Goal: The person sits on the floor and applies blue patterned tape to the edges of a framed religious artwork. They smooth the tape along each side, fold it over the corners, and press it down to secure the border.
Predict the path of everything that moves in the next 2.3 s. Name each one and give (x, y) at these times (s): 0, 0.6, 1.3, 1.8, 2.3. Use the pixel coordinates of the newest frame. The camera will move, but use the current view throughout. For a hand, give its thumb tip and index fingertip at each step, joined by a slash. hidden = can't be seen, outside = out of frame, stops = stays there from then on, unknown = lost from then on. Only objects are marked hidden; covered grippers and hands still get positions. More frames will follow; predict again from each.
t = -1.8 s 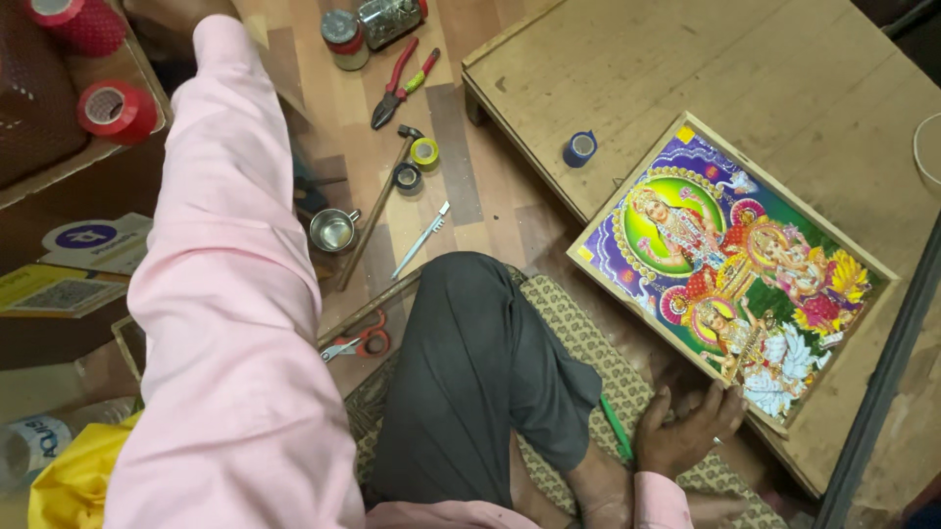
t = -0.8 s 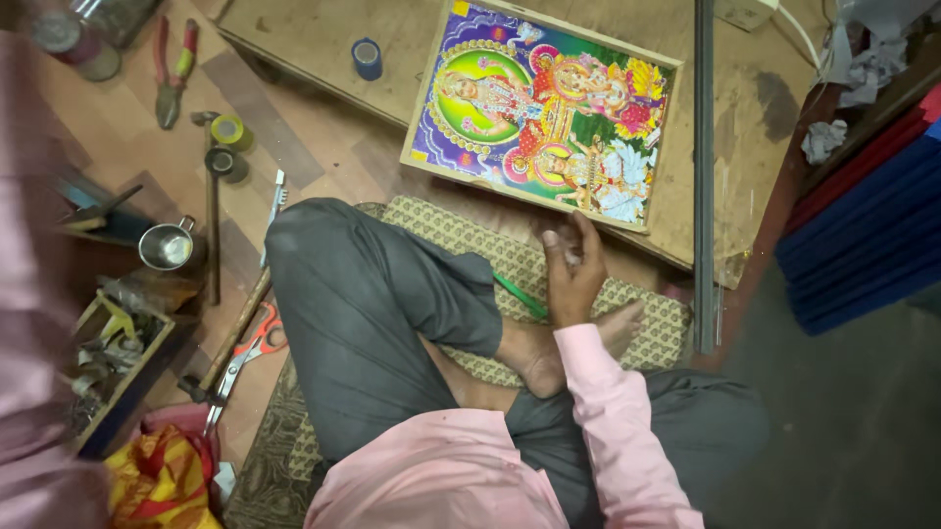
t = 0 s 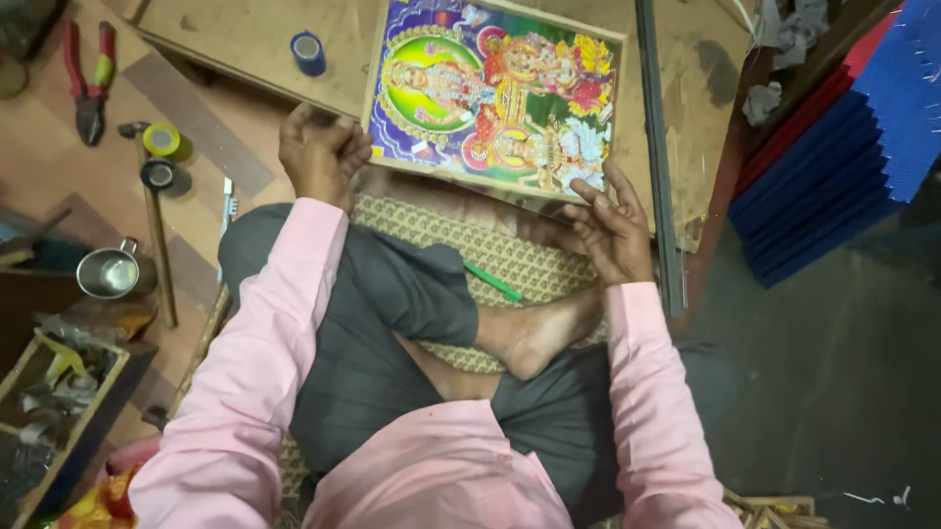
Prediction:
framed religious artwork: (494, 97) (494, 101) (489, 115) (492, 126) (491, 118)
left hand: (346, 129)/(323, 110) (367, 146)/(351, 124) (370, 174)/(369, 152) (374, 178)/(362, 167) (369, 185)/(365, 161)
right hand: (603, 201)/(610, 163) (596, 176)/(615, 159) (595, 221)/(606, 201) (593, 226)/(607, 213) (592, 229)/(606, 216)

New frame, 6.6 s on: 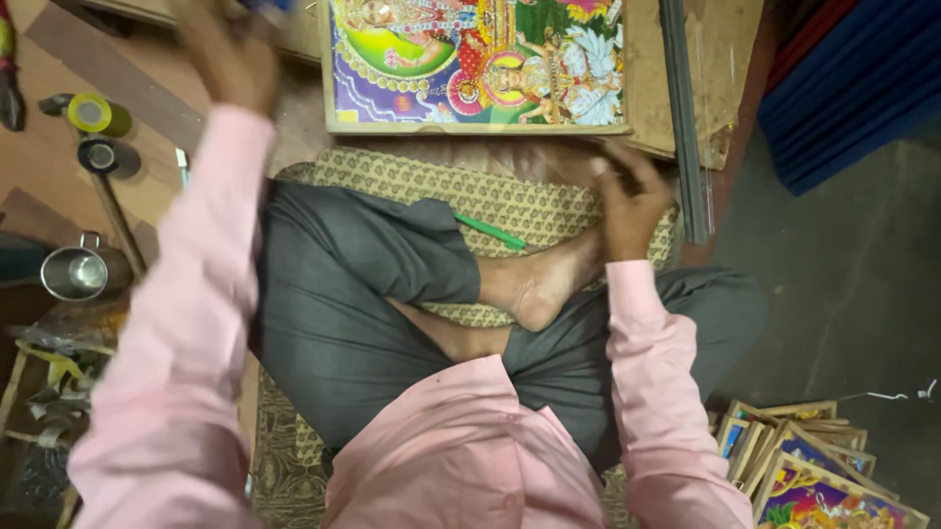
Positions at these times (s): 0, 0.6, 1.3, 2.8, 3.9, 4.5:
roll of blue patterned tape: (265, 7) (484, 187) (405, 191) (291, 153) (311, 154) (307, 171)
left hand: (268, 9)/outside (471, 213)/(472, 192) (434, 200)/(405, 185) (332, 164)/(312, 145) (345, 154)/(332, 140) (334, 152)/(330, 142)
right hand: (597, 163)/(609, 143) (509, 190)/(504, 171) (562, 170)/(565, 172) (635, 159)/(636, 171) (644, 152)/(647, 170) (644, 152)/(648, 141)

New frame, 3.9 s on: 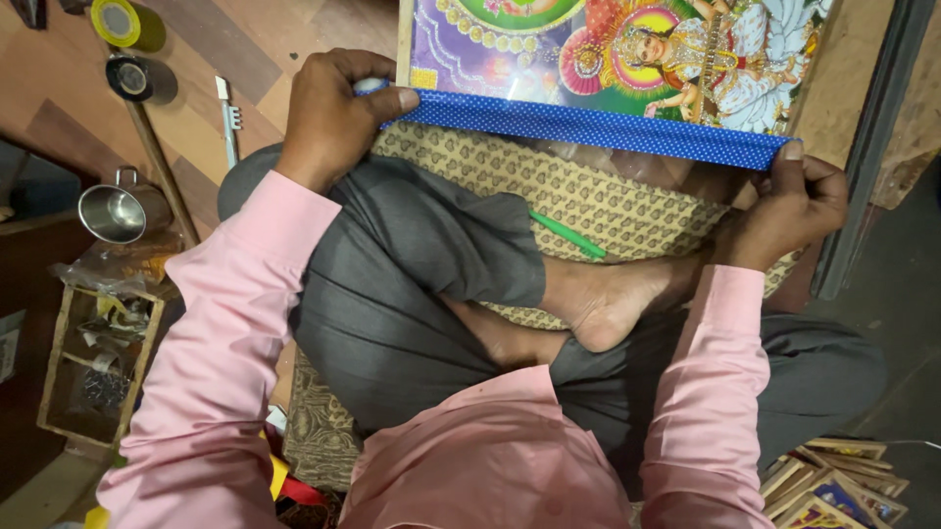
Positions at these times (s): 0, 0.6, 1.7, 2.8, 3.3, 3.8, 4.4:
framed religious artwork: (610, 51) (610, 51) (610, 51) (647, 25) (645, 54) (648, 67) (631, 71)
roll of blue patterned tape: (370, 93) (370, 116) (376, 107) hidden hidden hidden (377, 99)
left hand: (413, 98)/(398, 75) (399, 93)/(395, 76) (417, 79)/(409, 66) (423, 99)/(416, 30) (420, 93)/(418, 37) (439, 100)/(413, 36) (499, 102)/(448, 32)
right hand: (793, 144)/(789, 170) (791, 143)/(802, 130) (524, 167)/(581, 87) (722, 124)/(771, 99) (717, 131)/(769, 103) (719, 126)/(770, 101) (661, 116)/(778, 98)

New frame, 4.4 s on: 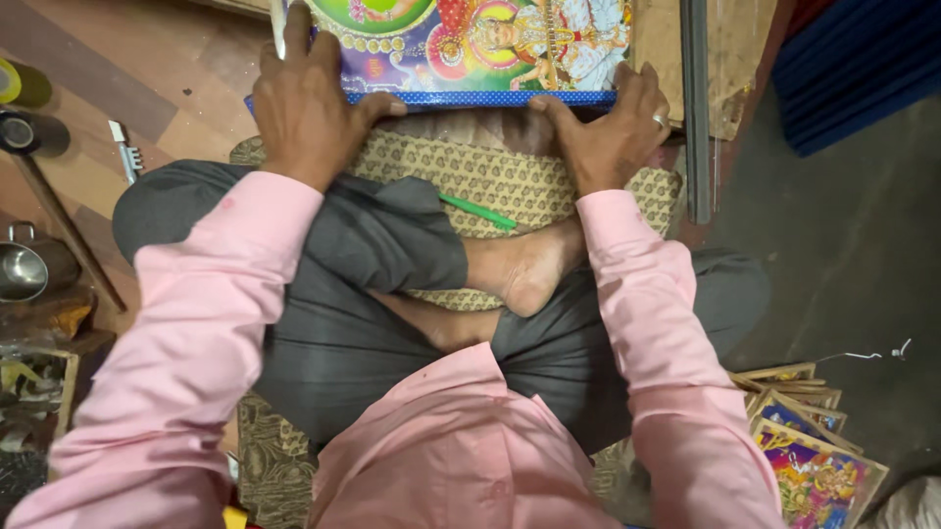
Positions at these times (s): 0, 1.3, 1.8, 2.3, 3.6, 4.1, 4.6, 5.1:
framed religious artwork: (459, 35) (457, 27) (457, 34) (463, 20) (489, 17) outside (388, 111) (495, 167)
roll of blue patterned tape: (253, 106) (253, 106) (253, 106) hidden (336, 204) (539, 296) outside (929, 250)
left hand: (390, 109)/(328, 52) (454, 104)/(363, 21) (457, 112)/(447, 77) (334, 101)/(326, 77) (336, 91)/(350, 83) outside (446, 131)/(439, 137) (494, 174)/(485, 172)
right hand: (536, 103)/(624, 72) (515, 104)/(625, 65) (536, 103)/(618, 70) (545, 102)/(620, 69) (529, 97)/(540, 67) (722, 101)/(746, 18) (598, 133)/(550, 59) (575, 152)/(562, 101)

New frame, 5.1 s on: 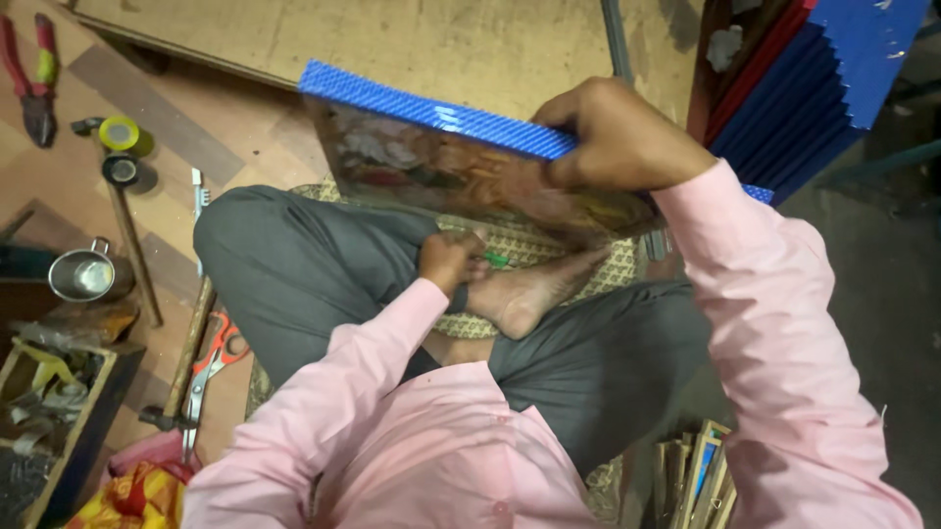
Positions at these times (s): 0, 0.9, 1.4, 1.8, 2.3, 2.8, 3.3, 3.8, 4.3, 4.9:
framed religious artwork: (493, 169) (506, 192) (508, 186) (494, 184) (487, 181) (493, 191) (498, 193) (492, 203) (459, 197) (456, 202)
roll of blue patterned tape: (757, 195) (740, 222) (735, 224) (726, 240) (724, 229) (721, 228) (724, 227) (736, 234) (709, 226) (701, 223)
left hand: (488, 230)/(481, 232) (531, 136)/(501, 125) (527, 121)/(512, 106) (339, 34)/(333, 54) (335, 71)/(323, 85) (320, 80)/(307, 85) (322, 80)/(330, 83) (497, 186)/(510, 161) (624, 245)/(675, 211) (685, 233)/(685, 216)
right hand: (547, 181)/(537, 150) (557, 145)/(570, 153) (542, 198)/(529, 157) (524, 185)/(527, 159) (522, 188)/(525, 157) (513, 177)/(515, 157) (508, 184)/(516, 163) (512, 211)/(538, 137) (730, 203)/(718, 187) (707, 203)/(692, 204)

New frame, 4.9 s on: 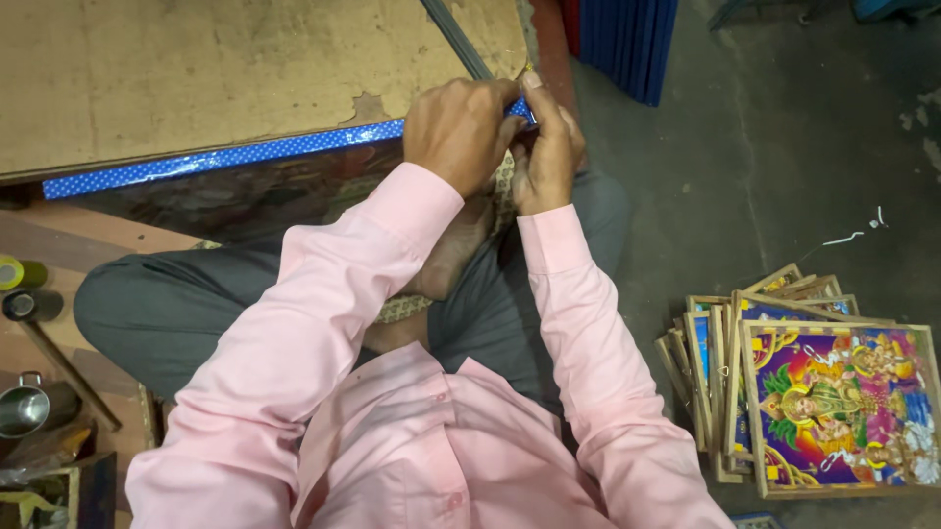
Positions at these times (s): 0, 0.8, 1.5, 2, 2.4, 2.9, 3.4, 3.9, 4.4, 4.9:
framed religious artwork: (294, 188) (324, 161) (304, 148) (300, 152) (288, 167) (271, 67) (326, 116) (323, 89) (336, 143) (340, 151)
roll of blue patterned tape: (530, 99) (529, 101) (514, 78) (519, 83) (524, 86) (487, 176) (464, 231) (454, 202) (452, 207) (436, 211)
left hand: (517, 118)/(510, 102) (140, 168)/(116, 144) (276, 132)/(274, 93) (112, 157)/(116, 129) unknown
right hand: (539, 81)/(530, 90) (530, 61)/(531, 55) (332, 122)/(312, 71) (467, 92)/(459, 62) (356, 130)/(359, 87) outside (450, 144)/(438, 146) (445, 147)/(434, 152) (443, 148)/(430, 156) (437, 153)/(428, 157)

